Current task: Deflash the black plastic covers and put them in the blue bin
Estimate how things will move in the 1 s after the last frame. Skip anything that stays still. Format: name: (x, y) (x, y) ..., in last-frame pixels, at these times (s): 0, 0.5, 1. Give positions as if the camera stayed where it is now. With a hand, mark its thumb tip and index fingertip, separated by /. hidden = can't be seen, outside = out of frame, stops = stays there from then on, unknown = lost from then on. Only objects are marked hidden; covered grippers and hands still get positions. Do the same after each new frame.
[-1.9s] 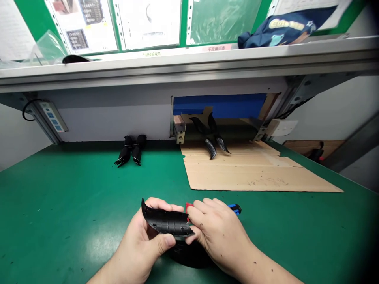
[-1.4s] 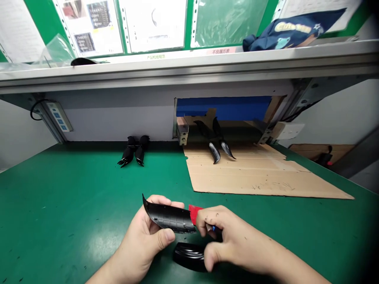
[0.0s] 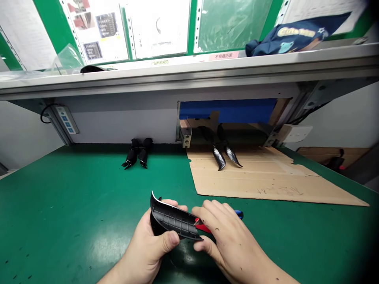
curved black plastic cover: (174, 220) (177, 227) (179, 229)
red sanding pad: (203, 226) (197, 214) (205, 227)
left hand: (177, 230)/(174, 204) (182, 242)/(176, 213) (180, 243)/(174, 213)
right hand: (194, 245)/(191, 219) (194, 234)/(206, 240) (206, 248)/(195, 225)

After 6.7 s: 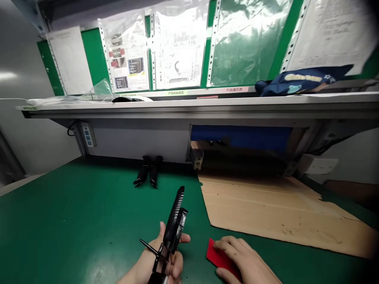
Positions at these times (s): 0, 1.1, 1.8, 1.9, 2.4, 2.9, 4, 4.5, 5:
red sanding pad: (219, 256) (186, 283) (189, 276) (199, 263) outside (207, 268) (242, 270) stops
black plastic covers joined on a sprue: (169, 245) (172, 268) (169, 268) (170, 269) (173, 273) (174, 276) outside outside outside
left hand: (164, 219)/(192, 240) (181, 251)/(175, 275) (183, 254)/(173, 282) (183, 256)/(173, 283) (184, 252)/(187, 274) (186, 250)/(188, 274) outside/(198, 246) outside outside
right hand: (220, 258)/(215, 248) (196, 283)/(184, 262) outside/(184, 270) (198, 283)/(183, 269) (201, 276)/(193, 271) (208, 264)/(193, 259) outside unknown

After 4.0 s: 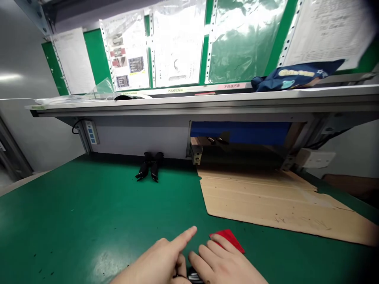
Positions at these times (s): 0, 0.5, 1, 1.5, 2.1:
black plastic covers joined on a sprue: (191, 275) (197, 270) (212, 277) (197, 237) (181, 235)
left hand: outside/(194, 231) (199, 262)/(178, 280) (191, 264)/(178, 276) (185, 239)/(183, 248) (166, 211)/(162, 229)

